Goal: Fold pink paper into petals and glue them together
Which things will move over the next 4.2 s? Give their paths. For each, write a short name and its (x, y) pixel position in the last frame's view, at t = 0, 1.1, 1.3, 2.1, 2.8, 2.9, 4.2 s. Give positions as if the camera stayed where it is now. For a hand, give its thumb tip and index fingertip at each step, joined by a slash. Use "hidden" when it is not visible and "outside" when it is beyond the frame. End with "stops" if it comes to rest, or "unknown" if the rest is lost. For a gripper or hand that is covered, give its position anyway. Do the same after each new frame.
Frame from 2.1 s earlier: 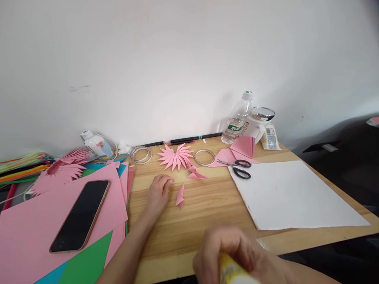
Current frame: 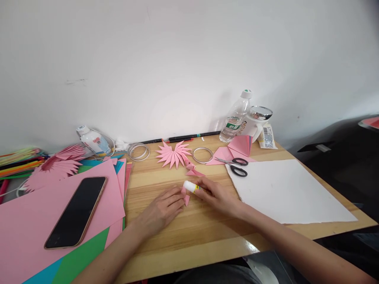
yellow glue stick: (196, 189) (197, 195) (201, 190) (194, 194) (194, 195) (195, 198) (201, 199)
left hand: (182, 209)/(189, 203) (183, 206)/(192, 199) (184, 207)/(191, 202) (184, 209)/(191, 204) (183, 210)/(190, 207) (183, 210)/(190, 207) (175, 202)/(176, 199)
right hand: (195, 190)/(192, 190) (197, 196)/(190, 192) (198, 192)/(191, 186) (195, 195)/(189, 193) (196, 197)/(192, 197) (196, 197)/(192, 197) (197, 187)/(196, 199)

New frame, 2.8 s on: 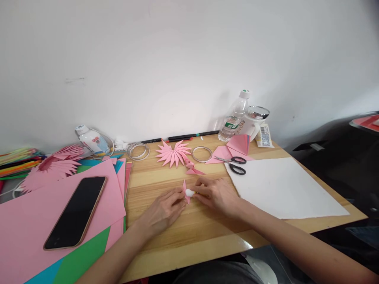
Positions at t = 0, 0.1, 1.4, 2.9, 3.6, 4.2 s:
yellow glue stick: (195, 193) (195, 197) (202, 197) (197, 188) (191, 186) (185, 185)
folded pink paper petal: (185, 192) (185, 193) (185, 199) (182, 186) (174, 183) (172, 190)
left hand: (185, 208)/(191, 205) (184, 208)/(191, 205) (176, 200)/(177, 197) (179, 193)/(174, 183) (176, 181)/(176, 181) (175, 181)/(178, 186)
right hand: (197, 196)/(193, 196) (197, 196)/(193, 196) (198, 185)/(197, 197) (194, 172)/(191, 182) (187, 188)/(184, 182) (184, 187)/(180, 182)

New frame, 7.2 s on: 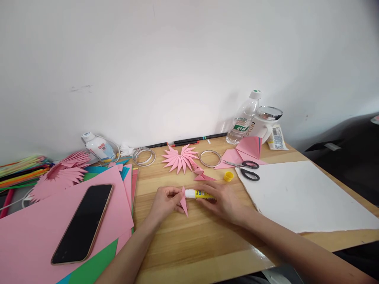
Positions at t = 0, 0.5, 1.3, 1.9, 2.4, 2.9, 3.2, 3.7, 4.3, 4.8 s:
yellow glue stick: (200, 194) (198, 193) (203, 198) (232, 188) (241, 158) (218, 148) stops
folded pink paper petal: (184, 201) (183, 202) (183, 198) (184, 197) (183, 193) (184, 194) (185, 194) (184, 194) (183, 191) (178, 188)
folded pink paper petal: (204, 177) (204, 177) (204, 177) (204, 177) (204, 177) (204, 177) (204, 177) (204, 177) (203, 174) (194, 182)
left hand: (189, 193)/(187, 198) (189, 193)/(187, 198) (187, 192)/(187, 195) (186, 191)/(182, 184) (184, 190)/(182, 185) (185, 190)/(184, 187) (186, 191)/(185, 188) (185, 191)/(184, 187) (183, 188)/(179, 182) (174, 185)/(168, 175)
right hand: (200, 198)/(192, 189) (200, 197)/(191, 190) (206, 203)/(197, 193) (232, 182)/(223, 181) (240, 152)/(235, 161) (213, 150)/(217, 146) (210, 157)/(211, 147) (215, 157)/(221, 139) (205, 179)/(205, 169) (196, 180)/(193, 176)

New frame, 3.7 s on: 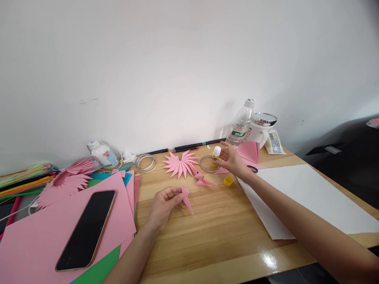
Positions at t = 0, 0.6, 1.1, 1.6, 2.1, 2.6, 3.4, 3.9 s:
folded pink paper petal: (186, 199) (185, 196) (179, 192) (184, 198) (185, 199) (183, 196) (187, 201) (189, 203)
folded pink paper petal: (204, 182) (204, 179) (195, 187) (190, 193) (193, 195) (195, 190) (195, 200) (195, 201)
left hand: (186, 195)/(186, 192) (184, 193)/(181, 187) (176, 190)/(170, 181) (182, 193)/(172, 179) (182, 194)/(174, 181) (181, 193)/(172, 183) (186, 197)/(182, 191) (189, 199)/(184, 193)
right hand: (215, 162)/(221, 145) (206, 184)/(206, 174) (197, 185)/(194, 181) (190, 195)/(186, 192) (193, 196)/(193, 191) (194, 194)/(196, 189) (191, 200)/(188, 189) (190, 201)/(186, 191)

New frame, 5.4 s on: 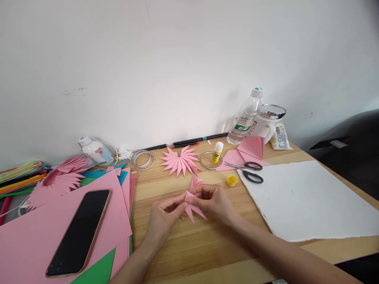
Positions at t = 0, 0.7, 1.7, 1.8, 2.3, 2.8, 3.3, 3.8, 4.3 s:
folded pink paper petal: (189, 208) (189, 207) (184, 209) (184, 208) (186, 207) (191, 196) (188, 199) (186, 206) (190, 218)
folded pink paper petal: (196, 207) (196, 204) (190, 210) (191, 210) (191, 212) (198, 199) (196, 201) (193, 209) (198, 218)
left hand: (190, 204)/(191, 197) (190, 201)/(188, 192) (190, 199)/(194, 215) (190, 199)/(194, 215) (192, 206)/(193, 220) (137, 196)/(126, 176) (105, 206)/(75, 196) (133, 218)/(130, 221) (203, 208)/(197, 232)
right hand: (187, 200)/(187, 198) (190, 194)/(191, 194) (189, 199)/(187, 191) (189, 198)/(187, 187) (192, 200)/(195, 202) (199, 185)/(197, 181) (196, 187)/(194, 182) (195, 195)/(195, 195) (193, 205)/(195, 201)

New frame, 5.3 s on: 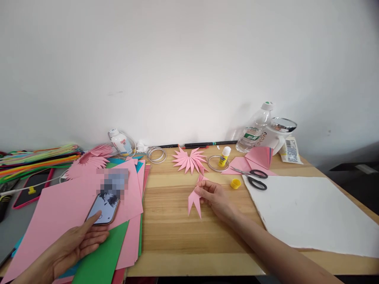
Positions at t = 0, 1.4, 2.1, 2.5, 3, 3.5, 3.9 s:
folded pink paper petal: (191, 201) (192, 201) (192, 205) (191, 196) (191, 195) (181, 183) (183, 185)
folded pink paper petal: (197, 203) (198, 202) (198, 207) (197, 198) (197, 195) (186, 181) (188, 184)
left hand: (105, 211)/(108, 227) (203, 195)/(205, 212) (203, 199)/(206, 220) (201, 191)/(205, 209) (197, 189)/(199, 190) (185, 175)/(187, 177) (187, 177)/(189, 181)
right hand: (195, 189)/(197, 192) (197, 189)/(199, 192) (197, 194)/(200, 196) (197, 186)/(198, 191) (195, 185)/(199, 192) (232, 160)/(230, 168) (232, 178)/(233, 176)

